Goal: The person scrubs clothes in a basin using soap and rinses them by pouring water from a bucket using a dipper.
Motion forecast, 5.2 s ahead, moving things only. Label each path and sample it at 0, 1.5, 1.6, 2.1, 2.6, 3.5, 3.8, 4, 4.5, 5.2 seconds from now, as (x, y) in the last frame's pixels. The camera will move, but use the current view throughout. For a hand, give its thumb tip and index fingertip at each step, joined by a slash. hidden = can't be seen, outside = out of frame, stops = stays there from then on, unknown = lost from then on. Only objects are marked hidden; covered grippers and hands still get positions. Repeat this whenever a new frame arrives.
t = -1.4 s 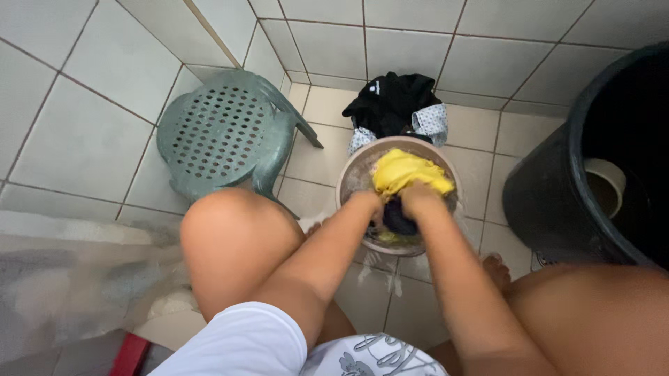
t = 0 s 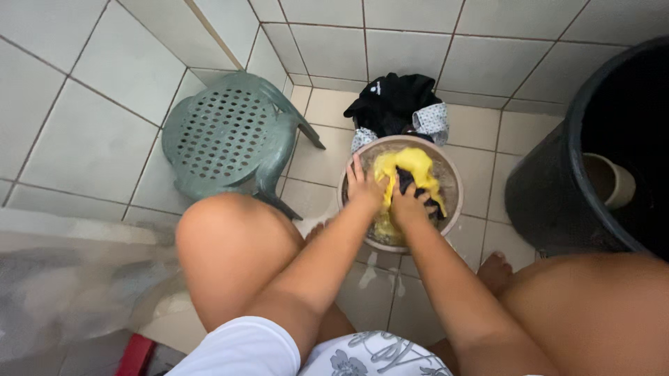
yellow shirt with dark trim: (406, 182) (411, 149) (417, 155) (390, 140) (455, 106) (425, 148) (435, 148) (437, 118) (437, 134) (392, 128)
left hand: (379, 199)/(382, 181) (411, 225)/(410, 185) (399, 228)/(395, 181) (402, 194)/(372, 139) (361, 82)/(366, 72) (437, 117)/(443, 81) (387, 129)/(369, 146) (383, 161)/(466, 217) (381, 71)/(437, 79) (402, 101)/(408, 100)
right hand: (394, 204)/(397, 178) (449, 96)/(422, 94) (468, 87)/(440, 83) (454, 30)/(421, 17) (633, 130)/(613, 97) (403, 137)/(462, 59) (445, 115)/(500, 73) (431, 99)/(507, 57) (462, 170)/(482, 127) (420, 203)/(399, 187)

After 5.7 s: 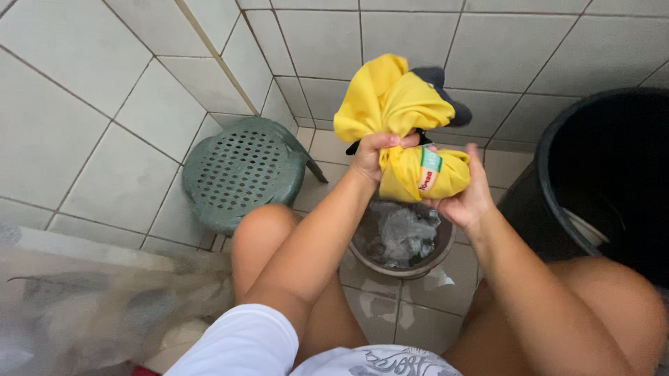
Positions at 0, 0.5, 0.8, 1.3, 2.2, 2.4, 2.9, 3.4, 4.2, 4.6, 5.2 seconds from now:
yellow shirt with dark trim: (402, 131) (402, 148) (425, 187) (381, 152) (393, 161) (391, 161) (432, 201) (440, 203) (383, 163) (415, 174) (408, 164)
left hand: (393, 136)/(410, 124) (417, 154)/(417, 157) (430, 215)/(428, 216) (390, 151)/(393, 152) (380, 146)/(384, 151) (391, 145)/(396, 149) (432, 225)/(425, 225) (431, 228)/(430, 213) (392, 147)/(403, 152) (392, 162)/(395, 140) (408, 157)/(404, 144)
right hand: (473, 147)/(432, 152) (396, 195)/(397, 188) (379, 272)/(369, 258) (399, 217)/(399, 191) (445, 165)/(441, 153) (421, 175)/(425, 157) (366, 275)/(368, 268) (356, 263)/(347, 255) (403, 190)/(401, 188) (458, 160)/(455, 155) (448, 166)/(430, 160)

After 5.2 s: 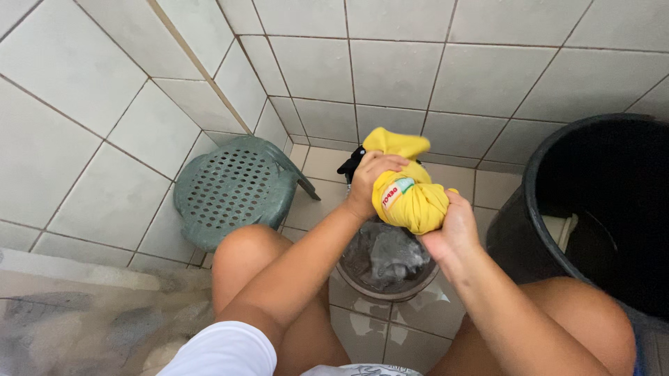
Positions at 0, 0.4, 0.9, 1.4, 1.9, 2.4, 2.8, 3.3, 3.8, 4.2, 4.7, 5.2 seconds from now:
yellow shirt with dark trim: (406, 188) (406, 187) (368, 167) (378, 151) (373, 145) (362, 133) (343, 135) (403, 243) (400, 257) (371, 192) (393, 165) (413, 167)
left hand: (405, 181)/(401, 168) (394, 167)/(387, 154) (397, 178)/(407, 183) (397, 178)/(397, 179) (396, 157)/(400, 158) (390, 160)/(398, 164) (382, 156)/(376, 148) (426, 250)/(424, 247) (415, 217)/(410, 208) (389, 171)/(395, 165) (398, 152)/(404, 157) (411, 176)/(422, 183)
right hand: (445, 190)/(428, 183) (461, 176)/(418, 184) (432, 166)/(412, 170) (373, 241)/(368, 229) (395, 226)/(380, 204) (394, 229)/(384, 217) (387, 213)/(437, 157) (452, 163)/(401, 190) (436, 178)/(424, 183) (441, 178)/(431, 169) (440, 173)/(448, 154) (378, 222)/(372, 218)

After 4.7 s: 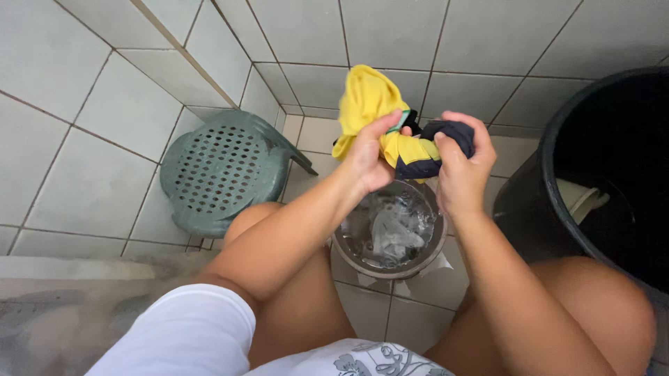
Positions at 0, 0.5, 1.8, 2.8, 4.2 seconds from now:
yellow shirt with dark trim: (389, 131) (411, 130) (363, 100) (424, 133) (439, 205)
left hand: (394, 116)/(401, 121) (409, 142)/(422, 148) (397, 132)/(390, 119) (415, 150)/(420, 159) (409, 232)/(403, 227)
right hand: (441, 136)/(450, 114) (374, 193)/(366, 190) (464, 125)/(469, 137) (380, 204)/(359, 198) (361, 259)/(356, 249)

